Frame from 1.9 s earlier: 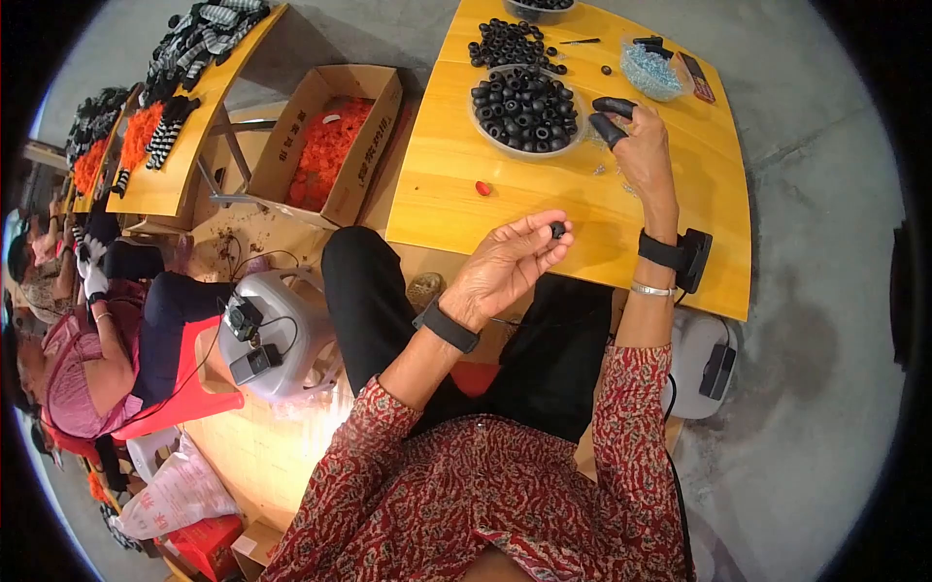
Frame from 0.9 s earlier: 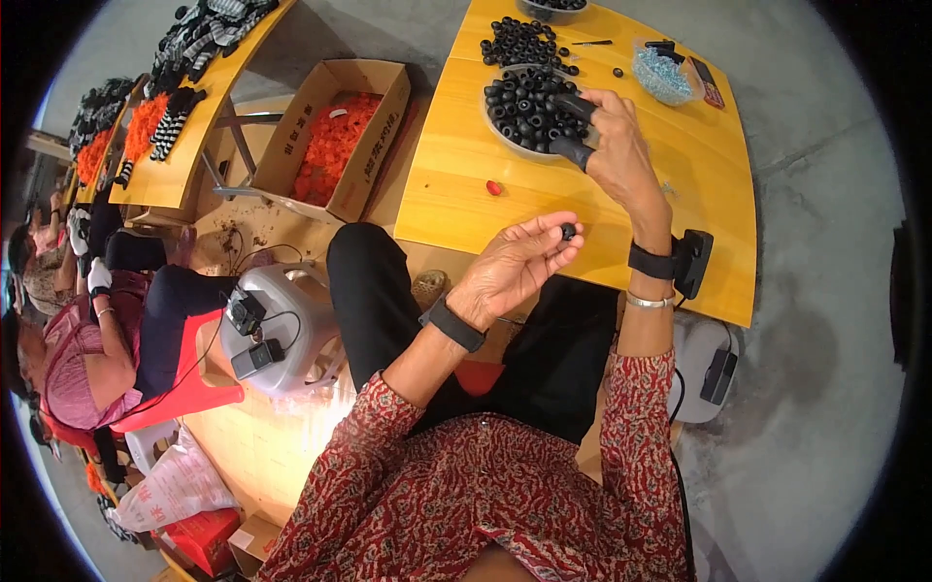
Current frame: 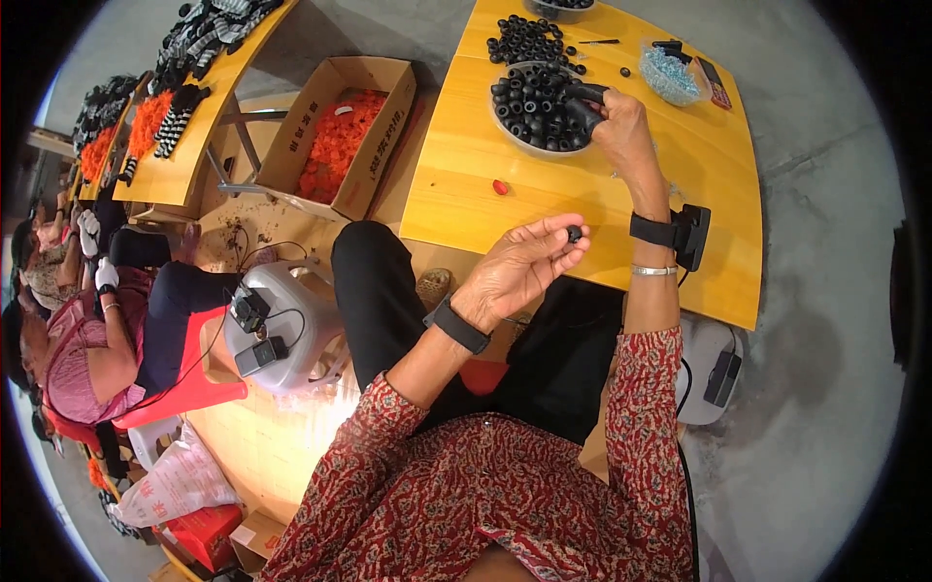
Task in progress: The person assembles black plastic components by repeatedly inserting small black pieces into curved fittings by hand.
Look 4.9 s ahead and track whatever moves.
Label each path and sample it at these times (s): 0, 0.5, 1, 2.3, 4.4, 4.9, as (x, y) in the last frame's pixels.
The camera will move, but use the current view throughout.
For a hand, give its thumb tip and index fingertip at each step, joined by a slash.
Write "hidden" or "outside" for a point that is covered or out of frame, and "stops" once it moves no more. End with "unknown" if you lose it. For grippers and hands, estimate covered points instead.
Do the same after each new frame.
right hand: (594, 112)/(593, 110) (564, 130)/(557, 117) (575, 125)/(571, 104) (611, 106)/(609, 90) (615, 136)/(613, 131) (615, 132)/(606, 116)

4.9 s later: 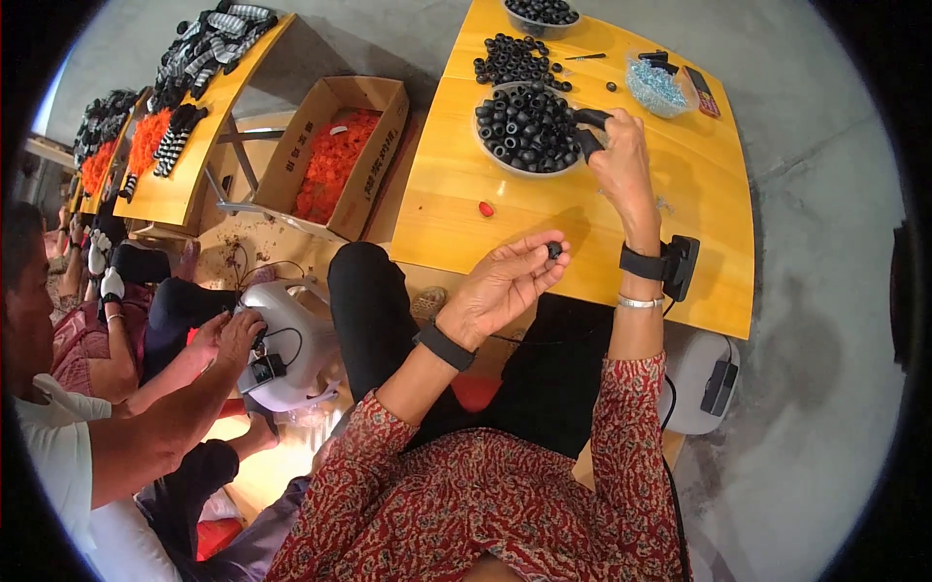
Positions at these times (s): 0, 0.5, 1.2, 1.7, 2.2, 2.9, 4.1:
black plastic cap: (555, 250) (556, 251) (555, 249) (552, 246) (549, 242) (549, 211) (561, 228)
small silver screw: hidden hidden hidden hidden hidden (583, 211) (578, 234)
right hand: (599, 149)/(590, 133) (590, 133)/(590, 133) (589, 131)/(586, 125) (582, 133)/(584, 126) (575, 133)/(578, 124) (594, 211)/(593, 203) (588, 243)/(590, 231)

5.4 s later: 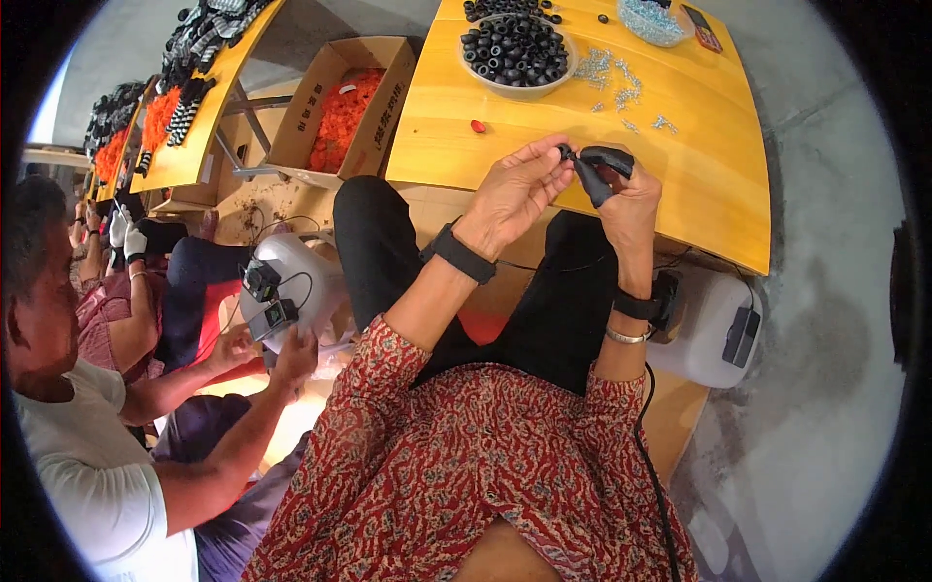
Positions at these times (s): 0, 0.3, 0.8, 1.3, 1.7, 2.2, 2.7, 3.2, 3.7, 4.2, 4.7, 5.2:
black plastic cap: (564, 151) (568, 152) (569, 158) (569, 155) (567, 155) (562, 155) (569, 164) (571, 166) (574, 170) (575, 170) (583, 151) (579, 150)
left hand: (551, 151)/(564, 141) (557, 151)/(568, 142) (558, 155)/(570, 146) (557, 156)/(569, 146) (560, 155)/(570, 146) (559, 155)/(568, 146) (567, 166)/(569, 158) (564, 165)/(566, 162) (561, 165)/(569, 164) (563, 162)/(569, 166) (542, 131)/(545, 113) (561, 127)/(586, 142)
right hand: (584, 167)/(587, 153) (586, 168)/(595, 149) (585, 169)/(595, 145) (581, 170)/(593, 146) (580, 170)/(589, 143) (575, 170)/(583, 141) (573, 180)/(580, 155) (572, 183)/(573, 155) (577, 191)/(580, 163) (574, 189)/(580, 163) (577, 170)/(586, 143) (578, 169)/(585, 141)

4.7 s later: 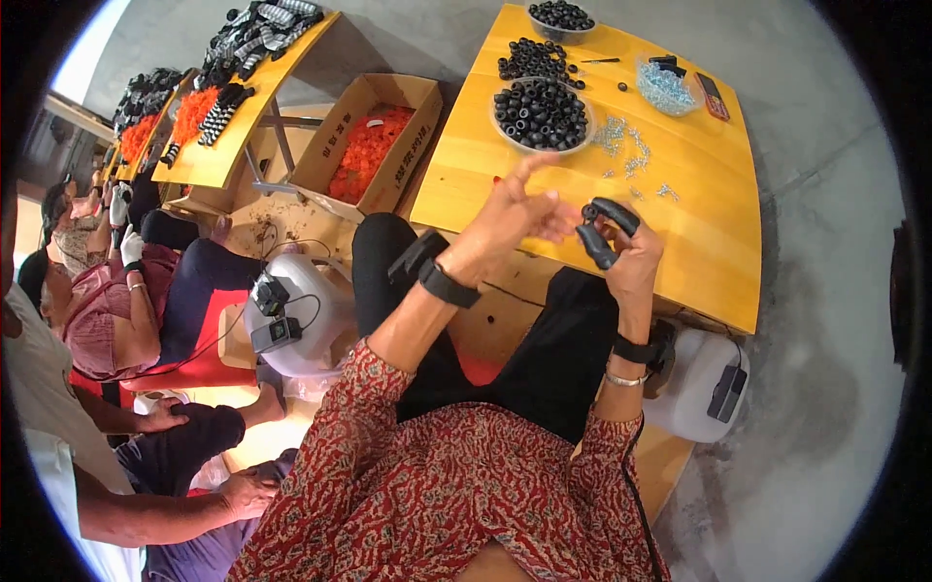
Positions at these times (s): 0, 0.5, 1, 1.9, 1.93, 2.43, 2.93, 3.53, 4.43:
black plastic cap: (590, 212) (586, 211) (585, 228) (592, 252) (592, 252) (591, 259) (586, 270) (597, 268) (598, 276)
left hand: (555, 191)/(560, 174) (573, 190)/(593, 205) (575, 219)/(586, 224) (589, 280)/(599, 235) (589, 280)/(599, 236) (587, 282)/(597, 245) (578, 274)/(592, 256) (595, 258)/(600, 262) (590, 304)/(611, 252)
right hand: (583, 229)/(593, 205) (584, 228)/(592, 204) (583, 245)/(593, 223) (588, 268)/(603, 242) (588, 269)/(603, 242) (586, 275)/(599, 249) (583, 284)/(595, 261) (592, 282)/(607, 257) (592, 292)/(603, 266)

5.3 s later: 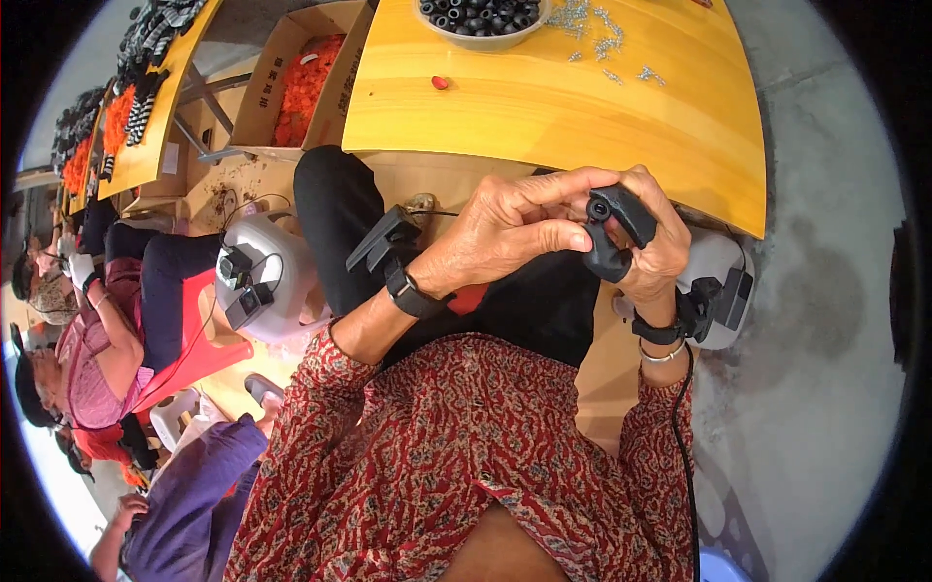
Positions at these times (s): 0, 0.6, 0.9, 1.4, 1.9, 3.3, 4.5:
black plastic cap: (599, 210) (599, 219) (593, 216) (592, 225) (627, 207) hidden hidden
left hand: (586, 245)/(606, 179) (586, 252)/(606, 189) (580, 258)/(607, 183) (580, 257)/(607, 194) (602, 228)/(615, 165) (509, 122)/(520, 107) (518, 126)/(530, 113)
right hand: (589, 215)/(603, 192) (585, 232)/(605, 200) (585, 230)/(604, 198) (589, 234)/(606, 208) (629, 222)/(643, 198) (647, 60)/(653, 53) (543, 4)/(548, 1)

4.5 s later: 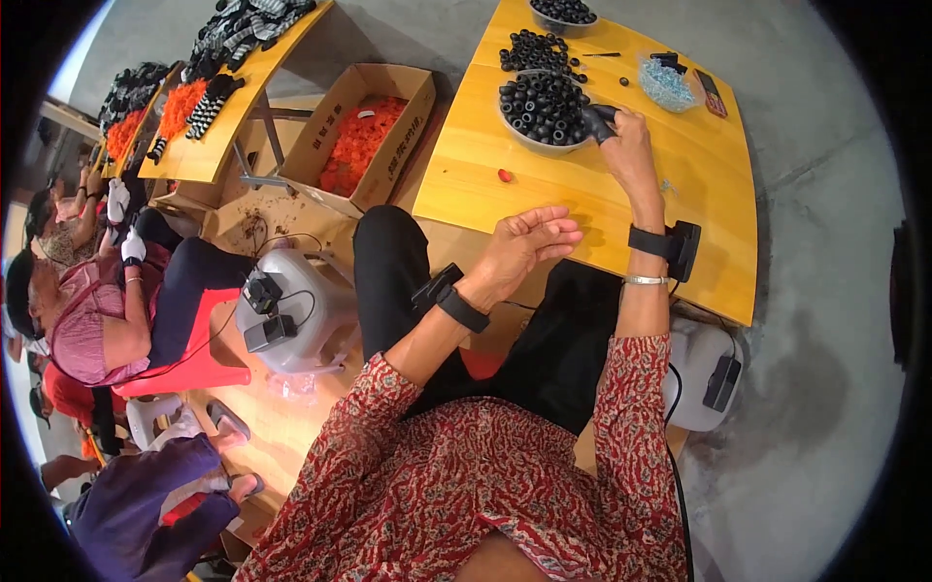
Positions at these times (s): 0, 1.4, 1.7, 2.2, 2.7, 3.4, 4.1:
black plastic cap: hidden (580, 176) (586, 206) (583, 215) (575, 214) stops
left hand: (556, 224)/(565, 214) (552, 185)/(562, 169) (575, 213)/(584, 198) (570, 214)/(585, 208) (560, 208)/(580, 205) (564, 216)/(580, 205) (565, 220)/(578, 207)
right hand: (590, 122)/(594, 119) (587, 182)/(601, 177) (600, 212)/(603, 209) (613, 225)/(609, 224) (638, 225)/(637, 219) (694, 205)/(698, 198) (648, 190)/(649, 179)

